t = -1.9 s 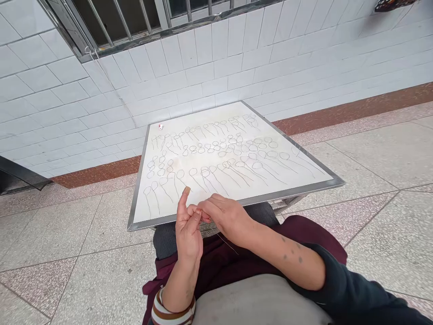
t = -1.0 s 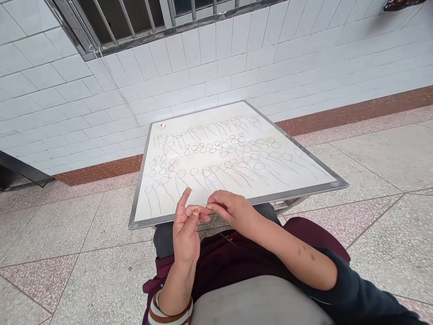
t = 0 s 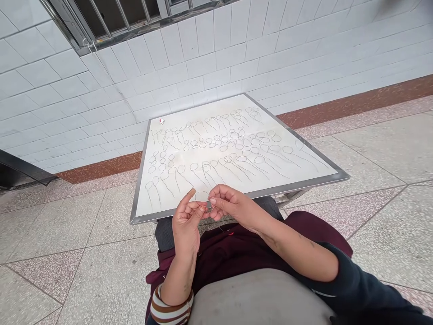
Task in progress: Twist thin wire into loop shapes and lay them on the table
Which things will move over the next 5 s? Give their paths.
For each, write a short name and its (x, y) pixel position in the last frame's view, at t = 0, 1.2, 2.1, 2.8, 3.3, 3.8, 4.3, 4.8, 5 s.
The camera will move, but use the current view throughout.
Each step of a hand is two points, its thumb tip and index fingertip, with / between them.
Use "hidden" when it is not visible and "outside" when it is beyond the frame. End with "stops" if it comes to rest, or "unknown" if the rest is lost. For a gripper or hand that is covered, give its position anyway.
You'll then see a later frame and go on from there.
thin wire with a loop: (205, 206) (208, 200) (210, 204) (208, 204) (211, 208) (213, 208) (213, 208) (216, 212) (215, 213)
left hand: (203, 206)/(192, 191) (202, 206)/(197, 193) (209, 207)/(204, 195) (207, 205)/(196, 190) (209, 205)/(194, 189) (212, 207)/(196, 191) stops
right hand: (209, 199)/(211, 201) (209, 197)/(214, 198) (210, 197)/(215, 198) (213, 196)/(211, 193) (214, 195)/(206, 191) (216, 193)/(208, 192) (215, 192)/(209, 193) (217, 194)/(206, 194) (215, 196)/(205, 194)

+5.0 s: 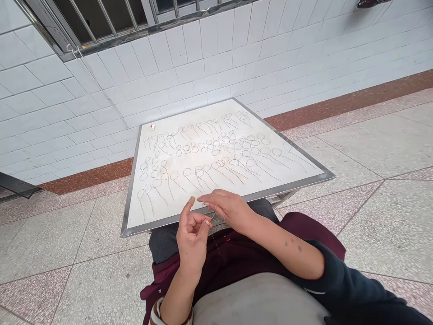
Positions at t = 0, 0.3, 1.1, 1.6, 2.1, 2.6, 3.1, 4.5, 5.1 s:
thin wire with a loop: (210, 221) (210, 221) (195, 212) (186, 223) (180, 219) (192, 201) (195, 182) hidden hidden
left hand: (208, 218)/(193, 199) (210, 219)/(193, 199) (194, 215)/(177, 201) (180, 216)/(166, 207) (177, 214)/(164, 206) (183, 192)/(175, 187) (167, 217)/(166, 212) (180, 213)/(178, 205) (130, 191)/(120, 186)
right hand: (209, 203)/(199, 202) (206, 201)/(199, 202) (200, 216)/(198, 210) (198, 231)/(198, 235) (200, 229)/(200, 234) (200, 208)/(199, 211) (197, 196)/(196, 200) (205, 219)/(199, 222) (171, 172)/(171, 173)

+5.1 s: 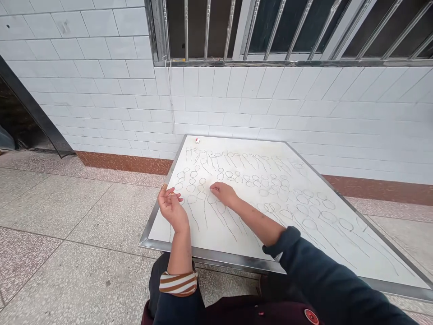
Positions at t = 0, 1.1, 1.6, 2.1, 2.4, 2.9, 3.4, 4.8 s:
thin wire with a loop: hidden (238, 194) (253, 195) (251, 195) (248, 195) (251, 197) (257, 194) (250, 193)
left hand: (173, 195)/(165, 186) (241, 197)/(231, 185) (255, 195)/(246, 184) (254, 193)/(245, 184) (249, 192)/(242, 184) (249, 196)/(244, 183) (256, 196)/(245, 179) (247, 189)/(241, 182)
right hand: (213, 190)/(211, 191) (239, 197)/(238, 198) (254, 197)/(253, 197) (255, 198)/(252, 198) (253, 199)/(248, 195) (255, 194)/(252, 188) (267, 186)/(260, 189) (254, 197)/(250, 196)

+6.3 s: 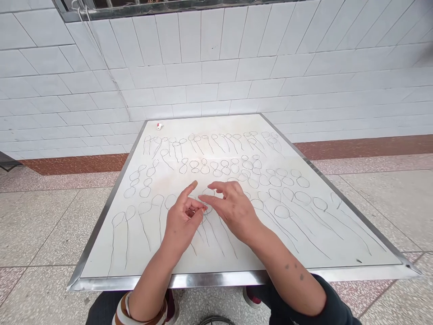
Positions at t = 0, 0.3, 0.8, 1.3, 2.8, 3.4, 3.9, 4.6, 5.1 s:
thin wire with a loop: (206, 207) (204, 203) (202, 199) (195, 201) (188, 197) (177, 206) (176, 198) (197, 205) (198, 200)
left hand: (204, 208)/(196, 183) (199, 201)/(194, 182) (201, 201)/(194, 187) (193, 198)/(184, 185) (187, 198)/(175, 178) (175, 196)/(161, 181) (177, 197)/(162, 182) (195, 201)/(180, 181) (197, 201)/(185, 183)
right hand: (218, 201)/(202, 201) (219, 196)/(210, 201) (213, 200)/(203, 202) (212, 200)/(212, 200) (206, 208)/(192, 208) (202, 222)/(188, 215) (198, 219)/(187, 208) (202, 210)/(196, 215) (203, 207)/(199, 216)

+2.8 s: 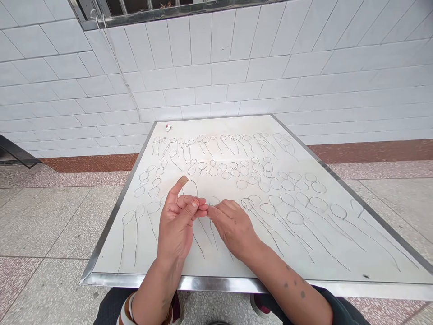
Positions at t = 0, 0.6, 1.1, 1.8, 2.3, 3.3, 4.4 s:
thin wire with a loop: (197, 199) (186, 207) (186, 199) (206, 207) (207, 201) (211, 210) (204, 204)
left hand: (197, 199)/(185, 178) (185, 197)/(171, 181) (187, 198)/(172, 183) (204, 203)/(189, 182) (207, 203)/(194, 184) (210, 207)/(197, 185) (203, 200)/(190, 184)
right hand: (215, 210)/(201, 209) (211, 224)/(196, 217) (207, 221)/(196, 210) (212, 211)/(205, 216) (212, 209)/(209, 218) (213, 210)/(215, 224) (212, 211)/(203, 210)

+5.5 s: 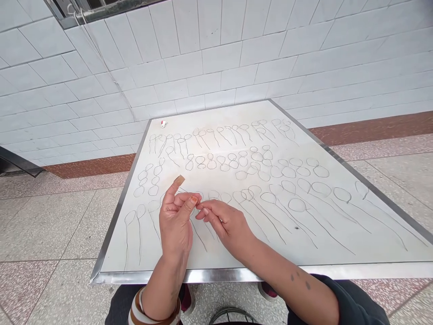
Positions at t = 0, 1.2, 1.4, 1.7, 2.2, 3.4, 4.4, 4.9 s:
thin wire with a loop: (197, 202) (170, 200) (183, 199) (193, 199) (191, 194) (190, 198) (177, 194) (180, 190)
left hand: (194, 196)/(181, 178) (168, 196)/(143, 178) (183, 199)/(155, 181) (195, 198)/(173, 178) (198, 198)/(189, 183) (198, 201)/(190, 192) (185, 197)/(177, 189) (190, 196)/(185, 183)
right hand: (206, 211)/(197, 211) (205, 219)/(195, 219) (202, 218)/(198, 209) (206, 210)/(201, 215) (205, 211)/(200, 214) (206, 210)/(204, 217) (205, 216)/(206, 225) (207, 210)/(204, 217)

